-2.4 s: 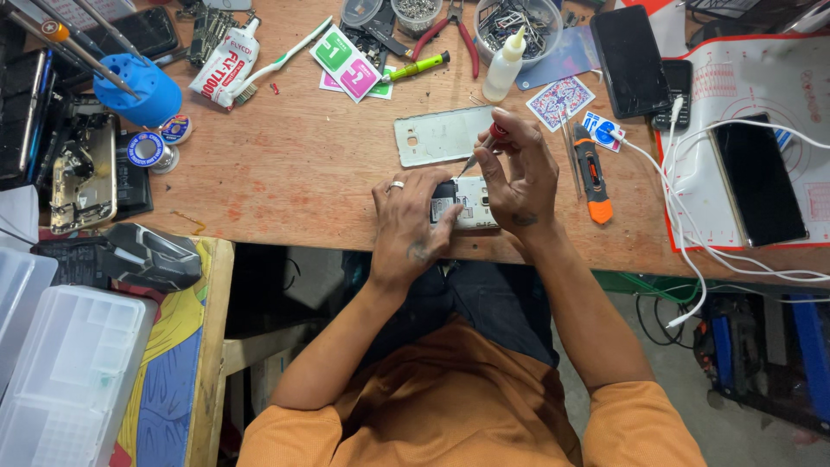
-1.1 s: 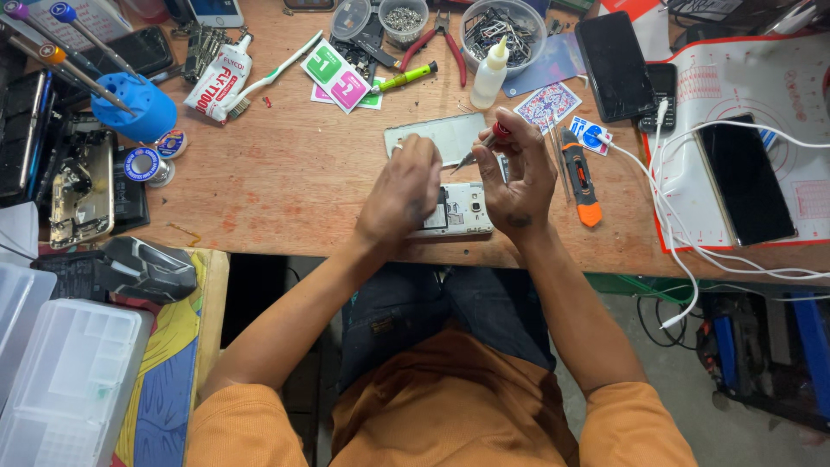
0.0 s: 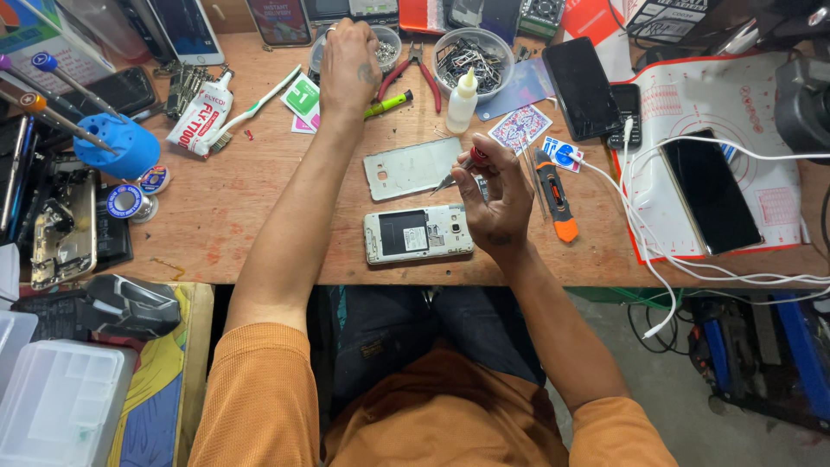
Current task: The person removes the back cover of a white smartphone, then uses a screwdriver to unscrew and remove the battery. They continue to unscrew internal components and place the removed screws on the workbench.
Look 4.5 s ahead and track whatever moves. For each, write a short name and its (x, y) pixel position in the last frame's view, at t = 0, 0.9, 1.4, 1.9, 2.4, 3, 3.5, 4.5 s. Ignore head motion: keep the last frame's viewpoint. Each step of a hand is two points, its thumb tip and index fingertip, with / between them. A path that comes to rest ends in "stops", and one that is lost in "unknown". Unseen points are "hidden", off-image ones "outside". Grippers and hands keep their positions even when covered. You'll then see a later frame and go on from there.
red-capped precision screwdriver: (456, 174) (464, 193) (460, 211) (456, 219) (451, 215) (459, 213) (458, 215) (470, 206)
left hand: (371, 39)/(370, 44) (459, 258)/(443, 201) (454, 264)/(434, 213) (455, 263)/(435, 212) (457, 263)/(435, 212) (457, 263)/(435, 212) (455, 261)/(433, 213) (444, 231)/(436, 235)
right hand: (455, 176)/(476, 142) (461, 190)/(476, 154) (457, 215)/(468, 182) (448, 221)/(461, 195) (444, 237)/(449, 195) (465, 210)/(468, 179) (450, 222)/(463, 190) (478, 204)/(490, 174)

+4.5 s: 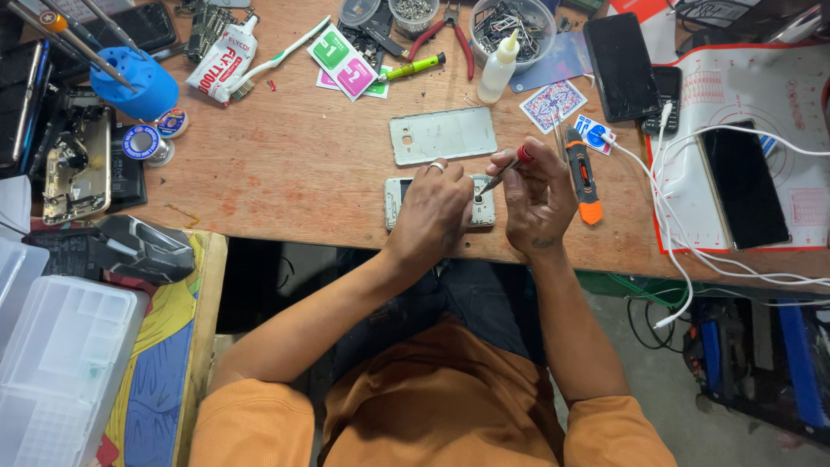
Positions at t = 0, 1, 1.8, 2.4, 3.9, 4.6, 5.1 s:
left hand: (470, 199)/(462, 203) (459, 199)/(463, 190) (461, 196)/(466, 189) (459, 200)/(465, 189) (464, 203)/(475, 180) outside (438, 23)/(438, 24)
right hand: (510, 173)/(528, 140) (496, 177)/(511, 146) (483, 193)/(498, 164) (482, 190)/(504, 159) (494, 178)/(508, 150) (502, 171)/(517, 142) (503, 168)/(519, 145)

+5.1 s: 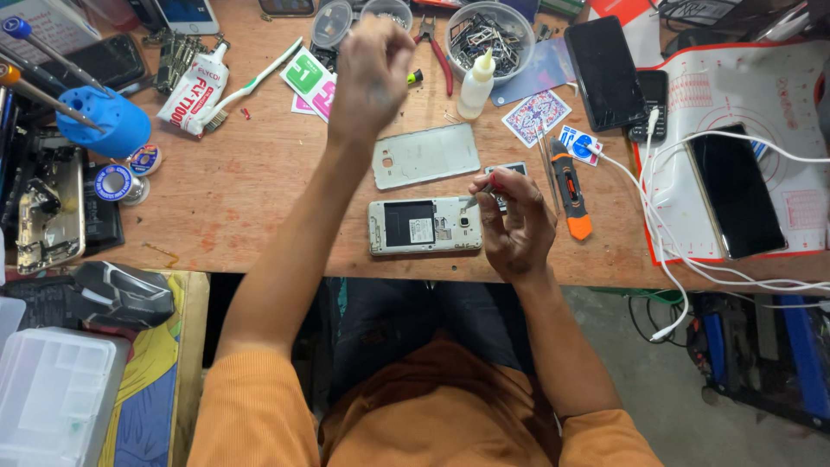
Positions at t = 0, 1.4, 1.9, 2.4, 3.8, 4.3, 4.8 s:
red-capped precision screwdriver: (481, 193) (450, 219) (448, 221) (446, 224) (449, 218) stops
left hand: (407, 47)/(407, 49) (434, 251)/(426, 205) (434, 251)/(425, 208) (433, 251)/(424, 210) (439, 250)/(432, 240) stops
right hand: (481, 196)/(495, 174) (457, 219)/(469, 190) (455, 225)/(466, 196) (448, 228)/(458, 200) (450, 226)/(465, 189) (441, 229)/(460, 193) (443, 236)/(464, 193)

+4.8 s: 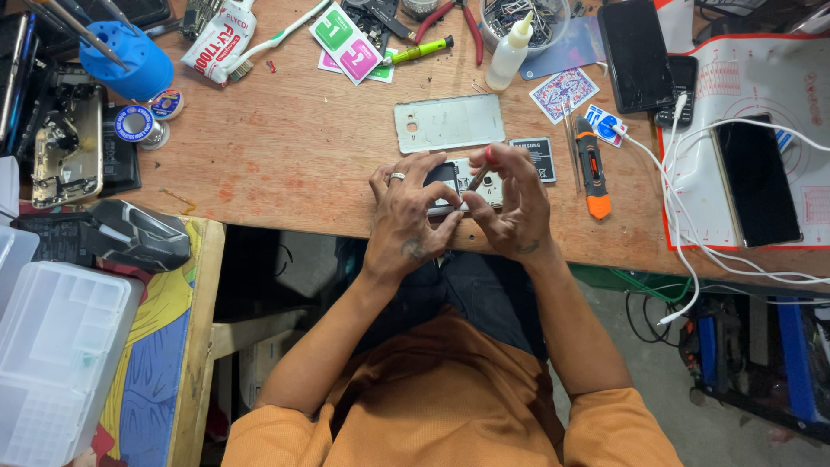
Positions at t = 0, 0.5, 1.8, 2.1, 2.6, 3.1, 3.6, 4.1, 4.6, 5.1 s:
red-capped precision screwdriver: (477, 179) (481, 181) (495, 175) (496, 173) (495, 173) (503, 166) (511, 158) (557, 150) (526, 166) (519, 165)
left hand: (460, 216)/(455, 208) (461, 218)/(454, 208) (463, 200)/(458, 193) (461, 207)/(454, 208) (464, 209)/(458, 202) (452, 149)/(446, 153) outside (506, 164)/(516, 133) (505, 217)/(496, 154) (504, 210)/(494, 156)
right hand: (469, 201)/(496, 155) (470, 192)/(498, 151) (486, 181)/(518, 143) (486, 180)/(519, 143) (486, 178)/(517, 142) (494, 174)/(531, 137) (498, 168)/(537, 132) (548, 156)/(610, 117) (518, 175)/(553, 139) (510, 174)/(539, 141)

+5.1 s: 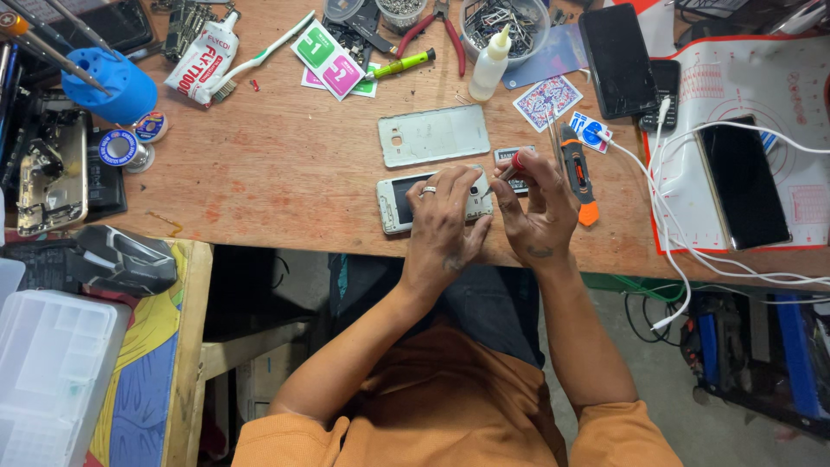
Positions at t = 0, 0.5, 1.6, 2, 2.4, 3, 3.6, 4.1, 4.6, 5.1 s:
left hand: (490, 220)/(477, 168) (490, 220)/(475, 169) (489, 221)/(477, 175) (489, 220)/(475, 176) (490, 220)/(478, 176) (482, 210)/(481, 189) (488, 217)/(481, 187) (488, 216)/(479, 188) (487, 216)/(479, 185) (486, 217)/(478, 194)
right hand: (493, 185)/(520, 152) (497, 185)/(506, 159) (495, 181)/(525, 145) (515, 180)/(536, 147) (488, 191)/(522, 149) (503, 181)/(544, 147) (497, 184)/(531, 150) (492, 185)/(524, 152) (510, 178)/(538, 154) (508, 181)/(532, 154)

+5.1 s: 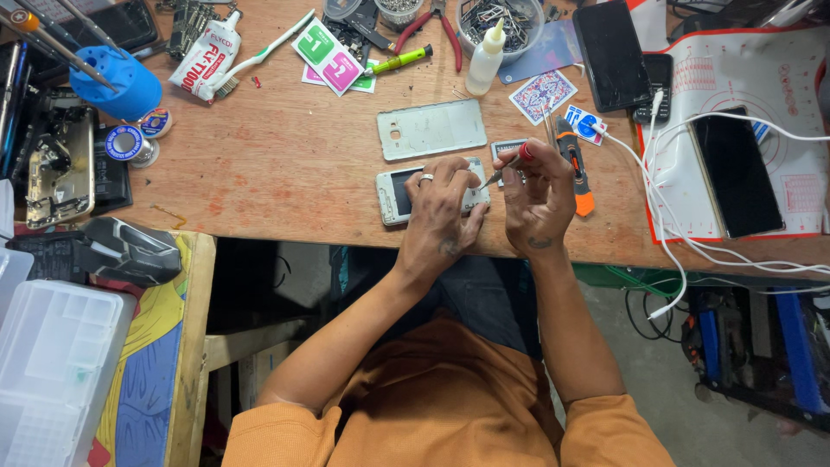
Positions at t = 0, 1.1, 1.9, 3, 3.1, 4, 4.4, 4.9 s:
left hand: (485, 208)/(476, 186) (483, 215)/(473, 169) stops
right hand: (506, 172)/(529, 144) (506, 175)/(530, 149) (490, 190)/(517, 163) (509, 182)/(530, 158) (507, 181)/(528, 160) (496, 192)/(521, 166) (495, 191)/(517, 163) (504, 196)/(526, 162)

